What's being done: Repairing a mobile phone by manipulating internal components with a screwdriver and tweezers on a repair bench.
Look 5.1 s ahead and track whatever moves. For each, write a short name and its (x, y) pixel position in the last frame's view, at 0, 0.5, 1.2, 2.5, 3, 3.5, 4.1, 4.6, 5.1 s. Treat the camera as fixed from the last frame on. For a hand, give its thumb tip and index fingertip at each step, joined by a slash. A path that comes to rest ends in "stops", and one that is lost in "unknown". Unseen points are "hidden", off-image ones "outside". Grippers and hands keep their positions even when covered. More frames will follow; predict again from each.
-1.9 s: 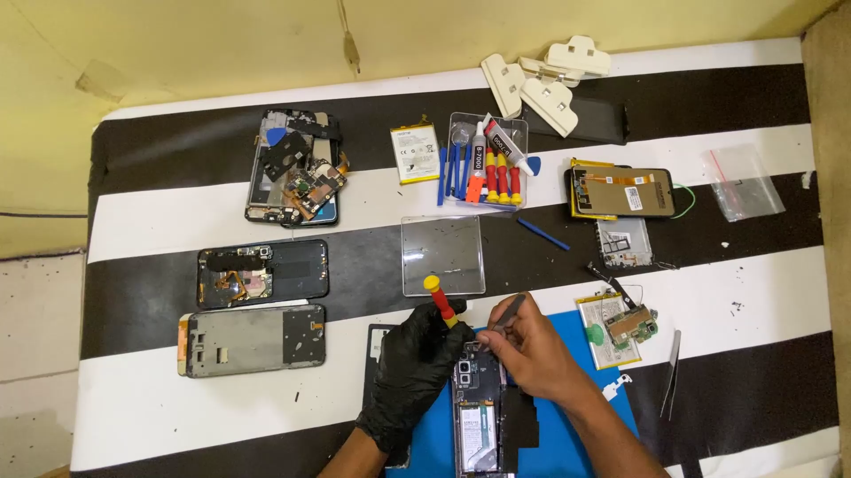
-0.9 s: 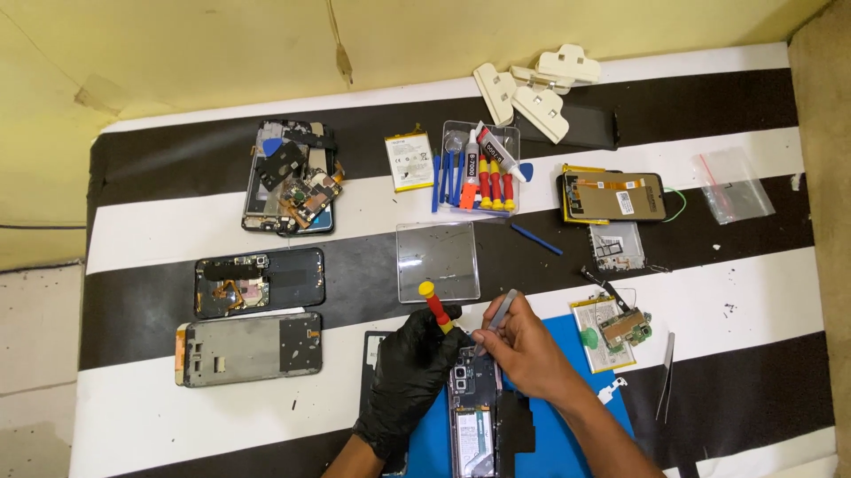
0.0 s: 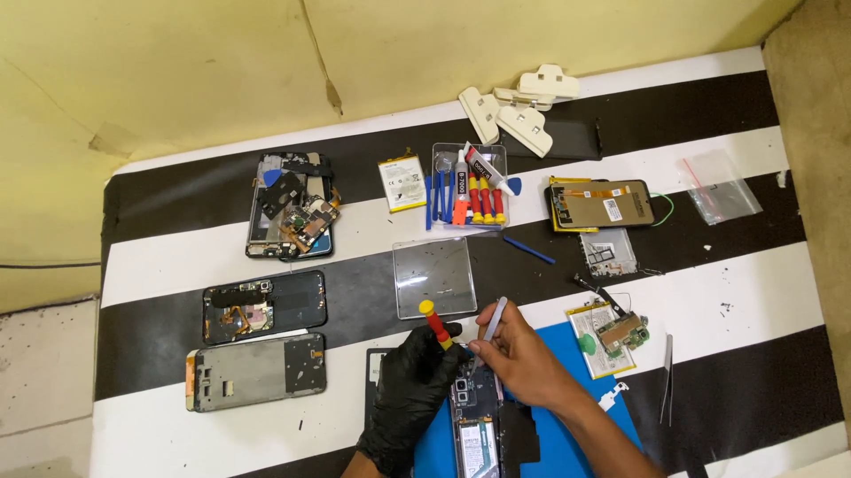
left hand: (460, 348)/(455, 327) (462, 352)/(457, 327) (462, 356)/(453, 330) (463, 352)/(457, 341) (462, 356)/(461, 334) (463, 358)/(463, 331) (460, 359)/(464, 335) stops
right hand: (474, 343)/(479, 328) (479, 351)/(480, 335) (478, 354)/(482, 338) (469, 346)/(466, 316) (472, 344)/(473, 329) (473, 344)/(472, 327) (473, 353)/(474, 333) (475, 342)/(479, 331) (478, 358)/(482, 341)

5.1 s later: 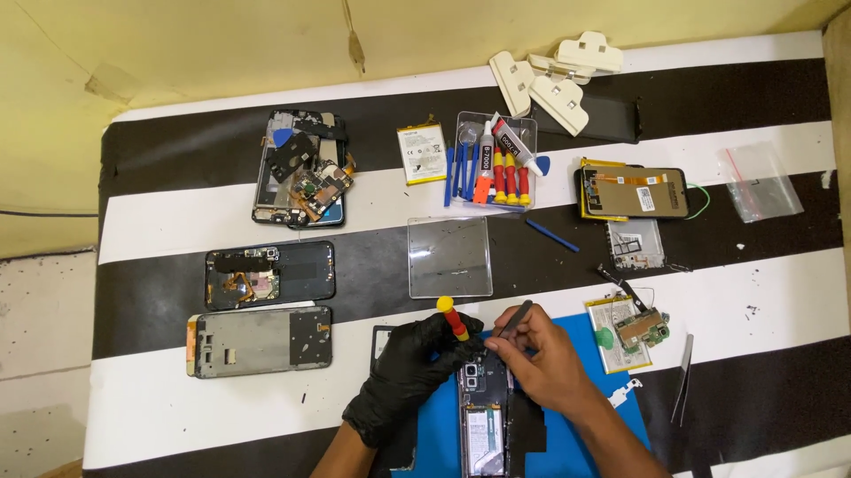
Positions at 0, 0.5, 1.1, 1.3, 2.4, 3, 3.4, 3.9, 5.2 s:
metal tweezers: (511, 325) (515, 329) (517, 341) (516, 341) (513, 345) (518, 332) (517, 340) (517, 336) (511, 322)

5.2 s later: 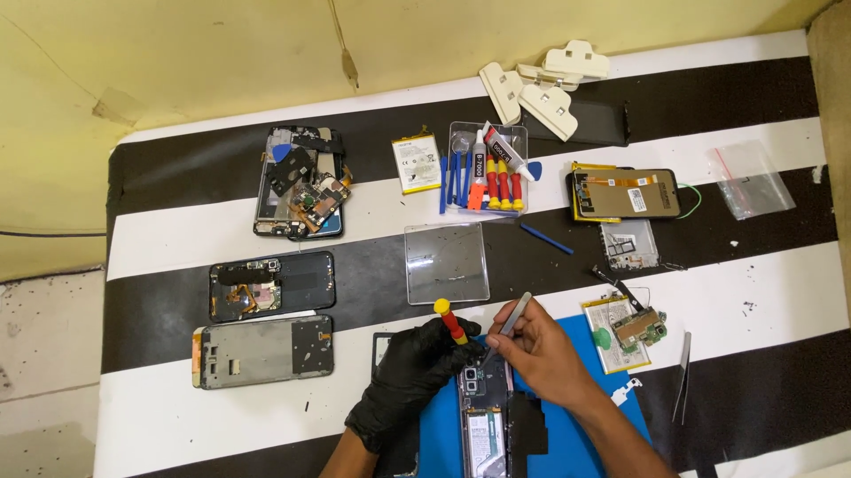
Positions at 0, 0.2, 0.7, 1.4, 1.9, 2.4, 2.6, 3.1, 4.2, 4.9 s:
metal tweezers: (508, 325) (509, 329) (510, 328) (510, 330) (511, 330) (511, 330) (511, 327) (510, 328) (533, 322) (531, 323)
right hand: (493, 340)/(494, 321) (494, 342)/(496, 328) (494, 344)/(497, 327) (492, 345)/(497, 328) (490, 343)/(501, 329) (492, 342)/(503, 327) (492, 341)/(502, 319) (492, 341)/(498, 322) (514, 335)/(520, 318) (511, 336)/(520, 320)

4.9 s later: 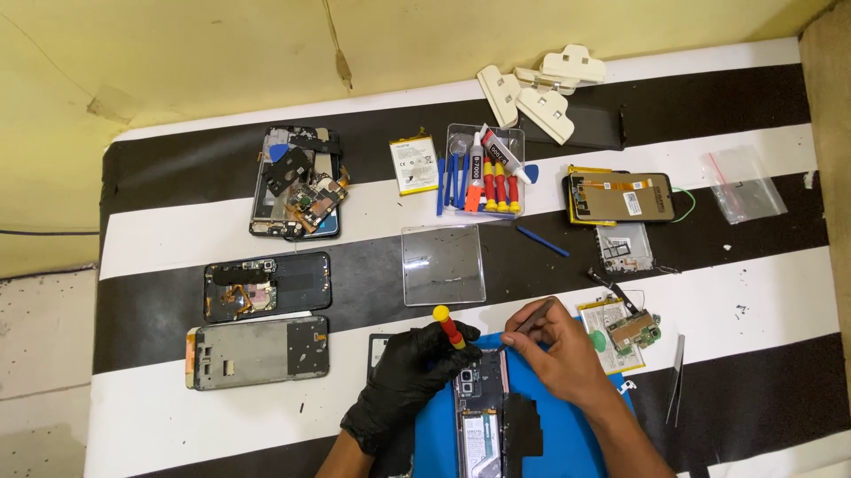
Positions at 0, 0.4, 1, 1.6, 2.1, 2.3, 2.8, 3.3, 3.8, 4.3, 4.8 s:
metal tweezers: (527, 325) (555, 304) (545, 316) (509, 349) (510, 349) (510, 349) (506, 341) (506, 330) stops
right hand: (506, 338)/(515, 322) (536, 312)/(550, 296) (525, 324)/(536, 310) (492, 360)/(499, 348) (491, 361)/(498, 349) (491, 362)/(498, 350) (489, 352)/(497, 339) (487, 346)/(493, 328) (486, 340)/(491, 320) stops

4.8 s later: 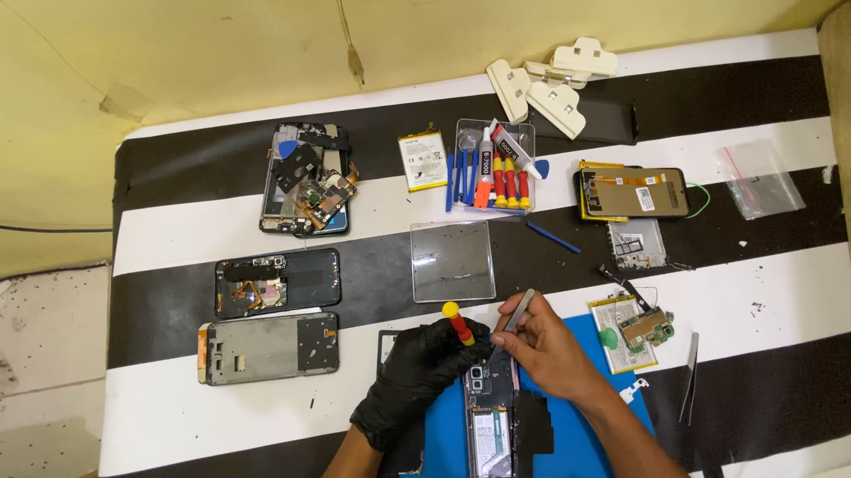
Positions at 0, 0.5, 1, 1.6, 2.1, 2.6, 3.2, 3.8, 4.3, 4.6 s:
metal tweezers: (513, 321) (513, 324) (511, 323) (521, 370) (537, 366) (536, 379) (538, 379) (538, 370) (539, 368) (541, 362)
right hand: (497, 337)/(499, 314) (498, 339)/(501, 316) (495, 341)/(496, 318) (507, 379)/(521, 367) (511, 371)/(529, 363) (509, 383)/(527, 375) (509, 384)/(527, 375) (513, 377)/(530, 367) (513, 374)/(532, 364) (519, 368)/(535, 360)

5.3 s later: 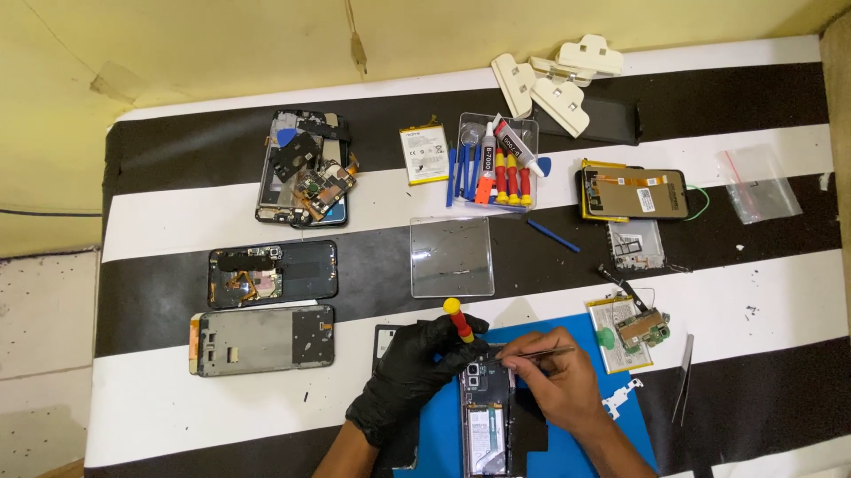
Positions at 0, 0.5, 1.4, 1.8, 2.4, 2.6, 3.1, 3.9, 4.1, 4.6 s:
red and yellow screwdriver: (459, 321) (461, 322) (460, 322) (461, 323) (453, 324) (454, 320) (476, 328) (518, 340) (517, 342) (515, 347)
metal tweezers: (535, 355) (530, 339) (526, 339) (531, 339) (605, 367) (628, 390) (566, 391) hidden hidden hidden
left hand: (475, 352)/(478, 321) (478, 352)/(482, 321) (479, 355)/(479, 321) (478, 352)/(482, 326) (477, 348)/(481, 322) (472, 347)/(476, 322) (482, 358)/(485, 323) (464, 338)/(470, 313) (458, 329)/(461, 305) (445, 322)/(450, 302)
right hand: (512, 362)/(525, 352) (508, 348)/(521, 320) (507, 341)/(528, 306) (513, 342)/(533, 310) (582, 372)/(633, 318) (602, 390)/(644, 339) (575, 394)/(591, 333) (513, 361)/(535, 317) (512, 361)/(531, 323) (508, 368)/(527, 333)

